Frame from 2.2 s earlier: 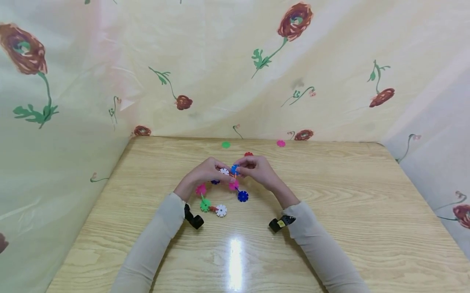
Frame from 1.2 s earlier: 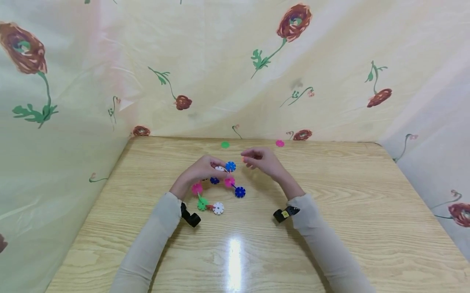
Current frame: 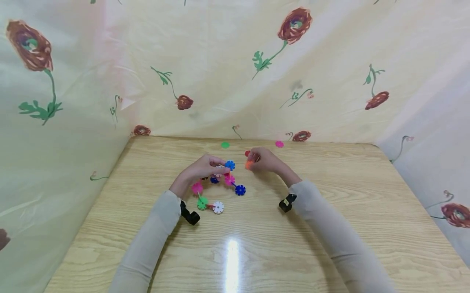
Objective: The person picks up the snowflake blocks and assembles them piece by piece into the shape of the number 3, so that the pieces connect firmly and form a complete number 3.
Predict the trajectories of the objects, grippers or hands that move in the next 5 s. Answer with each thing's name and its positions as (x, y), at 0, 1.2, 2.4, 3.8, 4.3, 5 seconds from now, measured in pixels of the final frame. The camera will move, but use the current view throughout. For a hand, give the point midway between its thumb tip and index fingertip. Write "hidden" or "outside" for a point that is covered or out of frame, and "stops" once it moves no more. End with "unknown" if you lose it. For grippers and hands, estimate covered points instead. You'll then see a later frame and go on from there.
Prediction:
orange snowflake block: (249, 164) (236, 163) (235, 163) hidden hidden hidden
right hand: (257, 165) (244, 162) (242, 162) (258, 153) (257, 157) (259, 162)

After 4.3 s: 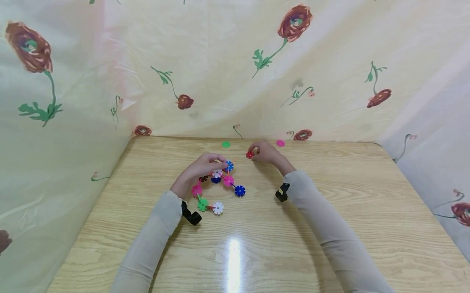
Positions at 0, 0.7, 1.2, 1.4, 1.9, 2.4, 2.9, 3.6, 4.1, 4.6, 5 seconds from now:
red snowflake block: (250, 155) (251, 159) (249, 159) (247, 155) (243, 156) (242, 157) (242, 157) (239, 160) (237, 160) stops
right hand: (258, 156) (259, 161) (256, 159) (254, 155) (250, 154) (250, 155) (249, 155) (246, 158) stops

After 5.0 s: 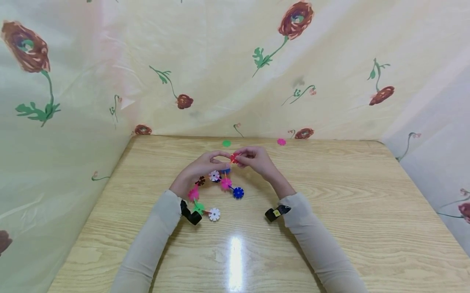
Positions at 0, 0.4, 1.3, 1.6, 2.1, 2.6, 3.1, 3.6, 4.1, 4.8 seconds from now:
multicolored snowflake block assembly: (214, 181) (208, 178) (203, 178) (204, 178) (207, 178) (208, 179) (210, 180) (213, 179) stops
red snowflake block: (234, 158) (228, 156) (223, 155) (224, 155) (226, 155) (228, 156) stops
dark blue snowflake block: hidden hidden (227, 178) (230, 179) (238, 170) (239, 155) stops
left hand: (238, 161) (231, 159) (226, 158) (227, 158) (229, 159) (231, 159) (234, 160) (236, 157) stops
right hand: (243, 157) (241, 163) (235, 180) (237, 180) (246, 170) (247, 156) stops

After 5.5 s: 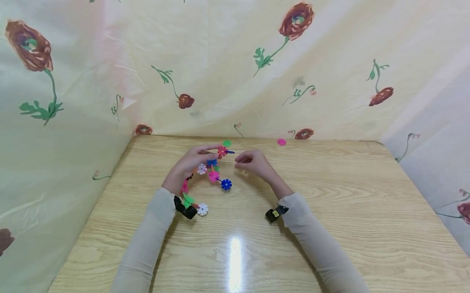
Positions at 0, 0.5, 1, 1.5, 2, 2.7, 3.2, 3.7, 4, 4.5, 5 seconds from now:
multicolored snowflake block assembly: (203, 174) (199, 173) (200, 173) (209, 176) (213, 178) (213, 179) (214, 179) (212, 180) stops
light green snowflake block: (217, 168) (217, 168) (227, 172) (242, 173) (247, 156) (246, 154) (244, 154) (242, 155) stops
left hand: (228, 151) (224, 150) (225, 150) (231, 152) (235, 154) (236, 155) (236, 155) stops
right hand: (242, 164) (226, 171) (233, 176) (248, 175) (255, 155) (255, 152) (253, 153) (250, 154) stops

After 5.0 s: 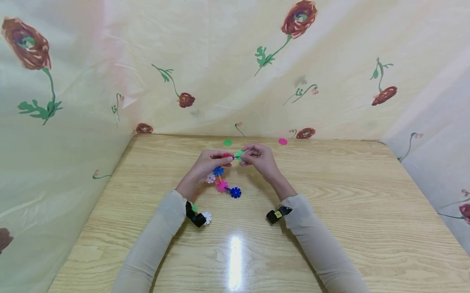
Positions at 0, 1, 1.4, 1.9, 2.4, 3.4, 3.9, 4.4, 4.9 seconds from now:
green snowflake block: (228, 142) (228, 142) (228, 142) (228, 142) hidden hidden (243, 156) stops
right hand: (249, 153) (248, 151) (253, 146) (244, 152) (237, 148) (246, 150) (249, 152) stops

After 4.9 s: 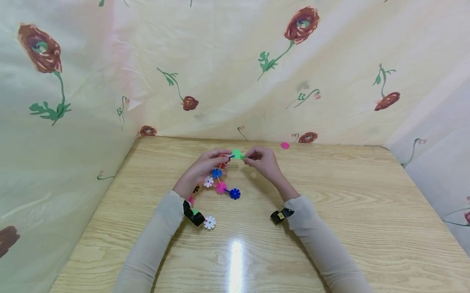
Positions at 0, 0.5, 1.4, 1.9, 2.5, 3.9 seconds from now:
pink snowflake block: (285, 146) (285, 146) (285, 146) (285, 146) (285, 145) (260, 162)
right hand: (252, 159) (250, 161) (248, 162) (262, 152) (294, 145) (268, 159)

